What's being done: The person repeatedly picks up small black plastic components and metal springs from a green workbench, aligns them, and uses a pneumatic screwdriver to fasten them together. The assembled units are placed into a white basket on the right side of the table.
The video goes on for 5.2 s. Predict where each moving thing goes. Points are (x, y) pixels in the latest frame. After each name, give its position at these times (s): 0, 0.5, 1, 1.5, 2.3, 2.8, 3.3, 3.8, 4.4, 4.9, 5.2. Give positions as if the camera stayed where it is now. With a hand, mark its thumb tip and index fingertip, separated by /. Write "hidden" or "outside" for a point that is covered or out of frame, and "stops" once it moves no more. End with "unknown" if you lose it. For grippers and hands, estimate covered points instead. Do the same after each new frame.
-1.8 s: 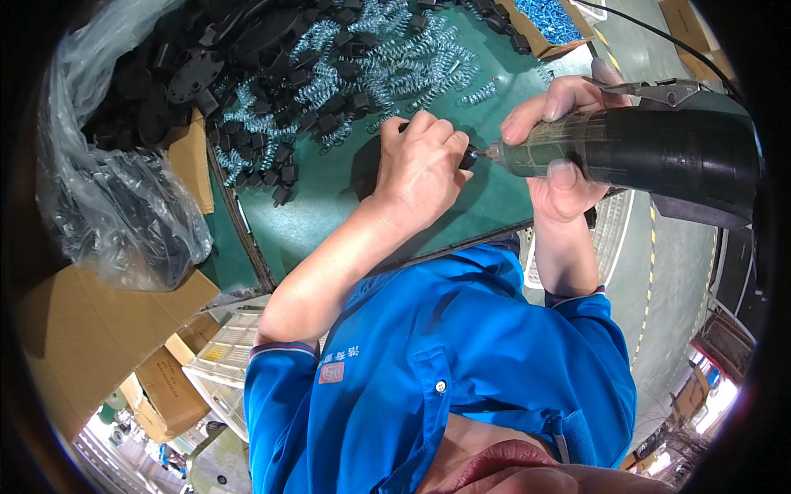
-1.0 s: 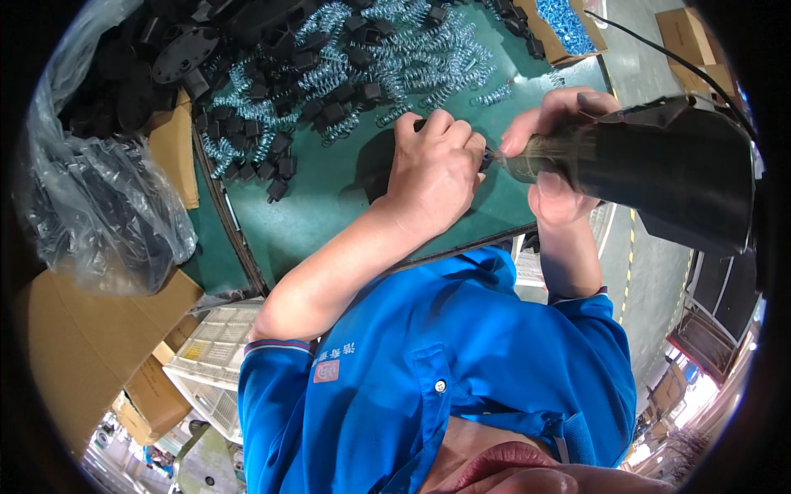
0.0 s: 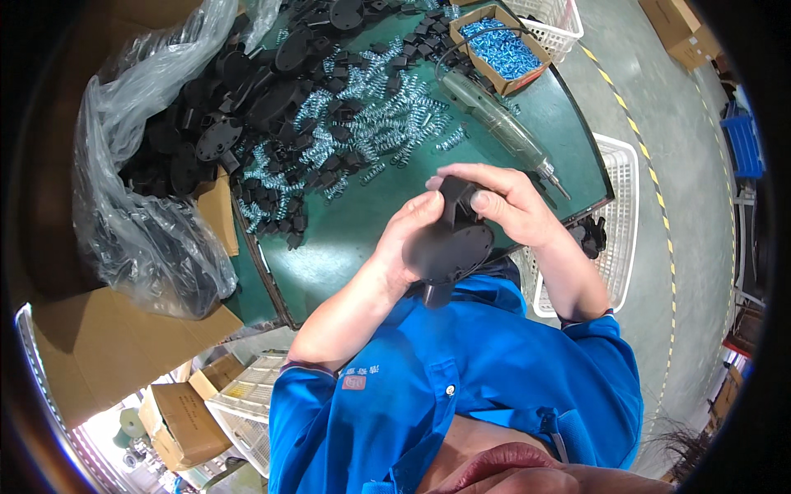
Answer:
black round plastic housing: (451, 245) (592, 251) (601, 284) hidden hidden hidden hidden hidden hidden hidden hidden
small blue screw: hidden hidden hidden hidden (520, 69) hidden hidden hidden hidden (574, 189) (575, 190)
left hand: (430, 196)/(463, 199) (460, 230)/(466, 202) (385, 180)/(378, 176) (365, 208)/(361, 190) (436, 225)/(437, 217) (446, 198)/(445, 187) (520, 154)/(528, 138) (524, 157)/(525, 146) stops
right hand: (474, 207)/(448, 167) (603, 234)/(596, 205) (639, 214)/(646, 197) (500, 65)/(507, 59) (527, 74)/(519, 65) (581, 182)/(581, 176) (567, 205)/(569, 199) (578, 190)/(579, 184) stops

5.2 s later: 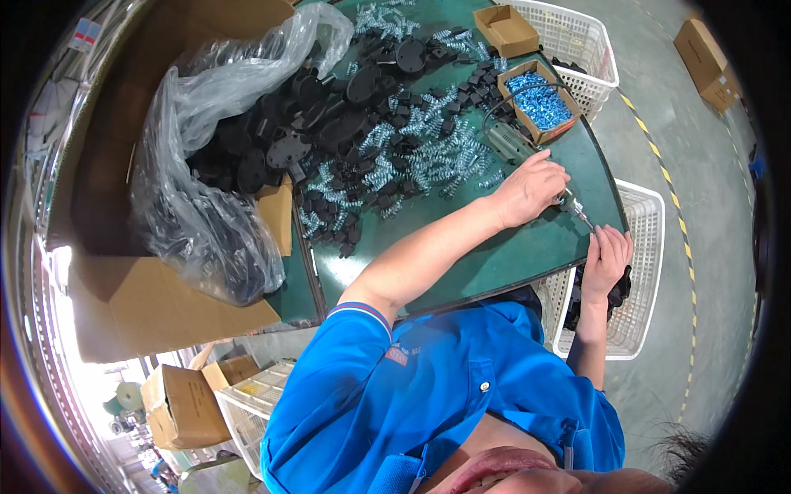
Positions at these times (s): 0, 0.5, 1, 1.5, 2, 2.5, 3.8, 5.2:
metal coil spring: hidden hidden hidden hidden hidden hidden (364, 223) (404, 243)
left hand: (554, 203)/(557, 192) (559, 202)/(562, 192) (560, 203)/(565, 190) (556, 202)/(560, 190) (554, 202)/(559, 190) (557, 188)/(565, 165) (353, 232)/(356, 224) (397, 242)/(407, 226)
right hand: (596, 235)/(600, 226) (601, 232)/(605, 210) (604, 234)/(608, 218) (601, 233)/(604, 217) (598, 231)/(602, 216) (596, 229)/(601, 214) (379, 161)/(379, 154) (436, 233)/(425, 196)

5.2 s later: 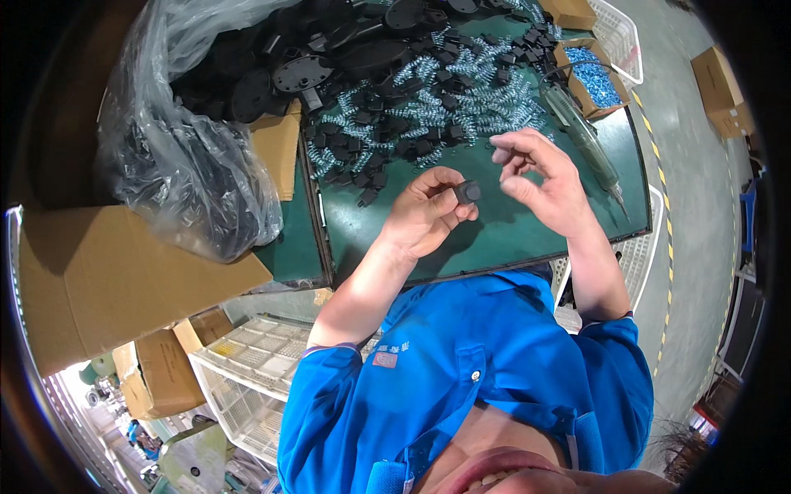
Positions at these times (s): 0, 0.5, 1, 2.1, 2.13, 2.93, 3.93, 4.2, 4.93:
green powered screwdriver: (582, 138) (582, 138) (582, 138) (582, 138) (582, 138) (582, 138) (583, 142) (625, 126) (646, 175)
black round plastic housing: (367, 59) (367, 59) (361, 52) (468, 223) (469, 224) (485, 225) (464, 201) (470, 197) (485, 191)
small black plastic cap: (467, 191) (472, 185) (555, 181) (479, 170) (482, 169) (512, 195) (504, 196) (507, 194) (525, 192)
metal coil spring: (455, 196) (500, 188) (539, 181) hidden hidden hidden hidden hidden hidden
small blue screw: (628, 219) (628, 219) (628, 219) (628, 219) (628, 219) (628, 219) hidden hidden (539, 182)
left hand: (448, 194)/(459, 177) (455, 178)/(463, 181) (383, 68)/(351, 58) (431, 169)/(469, 158) (434, 171)/(470, 157) (504, 209)/(500, 181) (496, 211)/(500, 188) (502, 209)/(505, 184) (516, 208)/(522, 181)
right hand: (499, 190)/(493, 145) (472, 196)/(473, 174) (546, 188)/(551, 170) (471, 178)/(477, 150) (474, 179)/(479, 150) (512, 203)/(520, 186) (570, 144)/(591, 119) (602, 150)/(615, 127) (617, 189)/(631, 108)

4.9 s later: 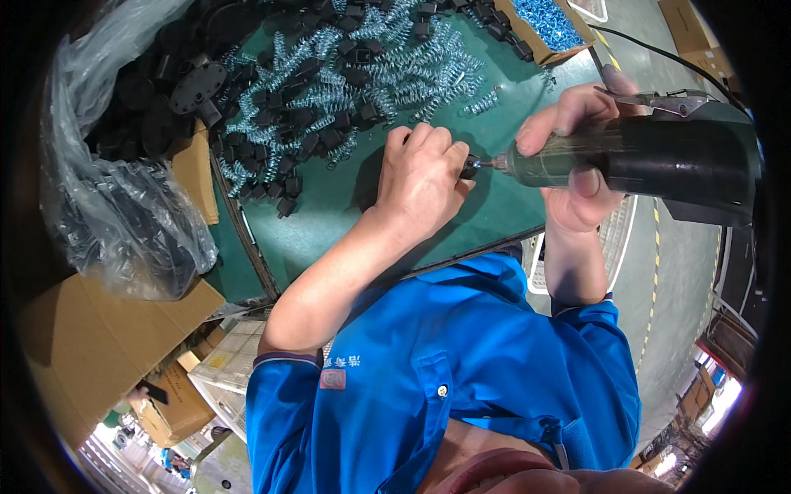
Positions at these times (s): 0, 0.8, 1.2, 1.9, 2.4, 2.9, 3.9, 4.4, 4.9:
green powered screwdriver: (630, 157) (593, 152) (611, 107) (521, 82) (521, 82) (521, 82) (521, 82) (521, 82) (526, 93)
black round plastic housing: (414, 177) (423, 181) (420, 177) (459, 214) (581, 242) hidden hidden hidden hidden
small black plastic cap: (468, 167) (475, 169) (474, 166) (491, 161) (595, 196) hidden hidden hidden hidden
small blue screw: hidden hidden hidden hidden hidden hidden hidden (608, 158) (589, 178)
left hand: (460, 186)/(463, 154) (469, 187)/(466, 164) (467, 183)/(464, 163) (443, 140)/(488, 156) (498, 207)/(503, 186) (345, 152)/(342, 141) (352, 175)/(343, 167) (509, 167)/(547, 136) (544, 152)/(574, 130)
right hand: (583, 184)/(599, 51) (487, 207)/(512, 79) (510, 167)/(518, 43) (502, 148)/(481, 126) (599, 216)/(586, 180) (581, 135)/(592, 118) (551, 12)/(553, 18) (602, 164)/(603, 156) (582, 185)/(588, 179)

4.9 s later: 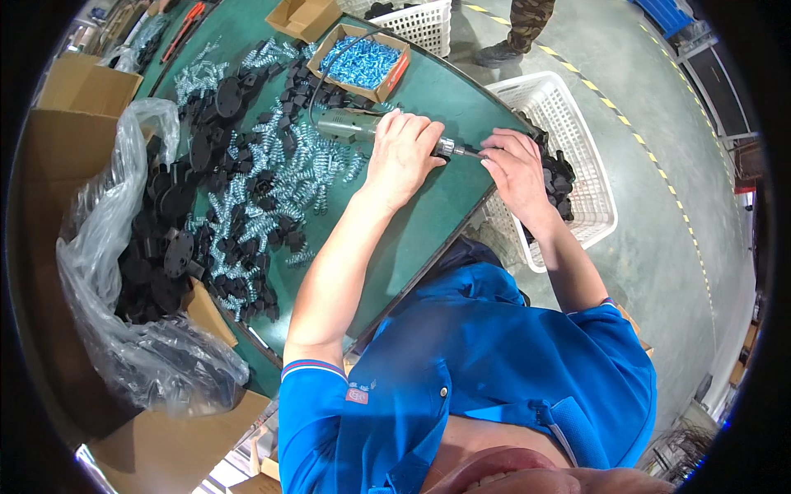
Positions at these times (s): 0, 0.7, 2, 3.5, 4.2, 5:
small black plastic cap: hidden hidden hidden hidden (333, 229) (328, 274)
metal coil spring: (299, 257) (299, 257) (311, 264) (305, 276) (311, 253) (320, 287)
metal coil spring: hidden hidden (321, 232) (283, 250) stops
left hand: (436, 163)/(441, 128) (445, 184)/(446, 144) (315, 270)/(302, 259) (299, 283)/(300, 275) (305, 261)/(305, 255) (307, 285)/(321, 272)
right hand: (487, 164)/(488, 155) (494, 153)/(491, 143) (341, 217)/(343, 213) (327, 230)/(319, 220) (337, 238)/(319, 226) (341, 265)/(292, 254)

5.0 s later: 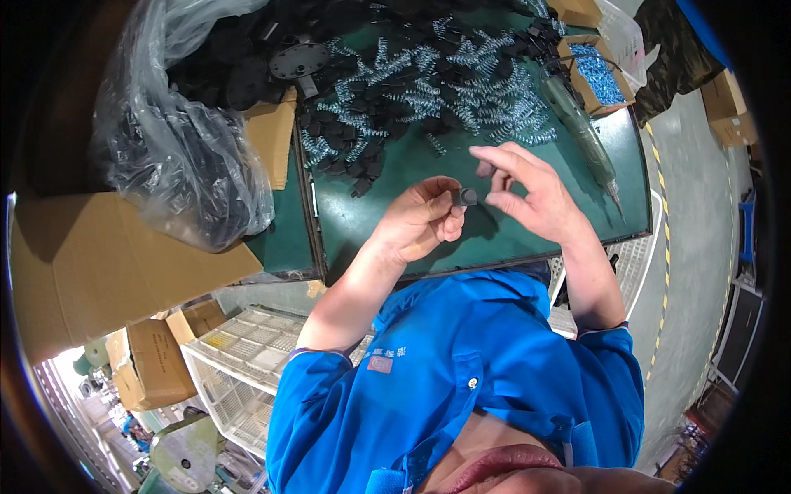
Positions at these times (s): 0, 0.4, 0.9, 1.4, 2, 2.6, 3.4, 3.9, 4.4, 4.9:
black round plastic housing: (298, 61) (298, 61) (281, 65) (436, 200) (460, 220) (480, 230) (472, 218) (458, 188) (453, 186) (448, 190)
small black plastic cap: (467, 196) (444, 196) (519, 178) (543, 179) (523, 179) (515, 199) (508, 201) (500, 186) (488, 187) (483, 185)
metal coil spring: (454, 200) (473, 192) (502, 180) (527, 180) (508, 176) hidden hidden hidden hidden hidden
left hand: (441, 189)/(457, 188) (423, 184)/(438, 198) (295, 73)/(269, 71) (419, 246)/(414, 220) (473, 197)/(471, 169) (482, 211)/(486, 176) (499, 217)/(501, 190) (493, 205)/(498, 177) (486, 201)/(491, 170) (482, 202)/(483, 177)
right hand: (491, 199)/(473, 153) (443, 204)/(439, 184) (510, 186)/(517, 164) (534, 189)/(539, 170) (510, 193)/(522, 170) (508, 212)/(520, 186) (512, 213)/(524, 199) (571, 148)/(581, 141) (500, 119)/(486, 95) (567, 131)/(581, 107)

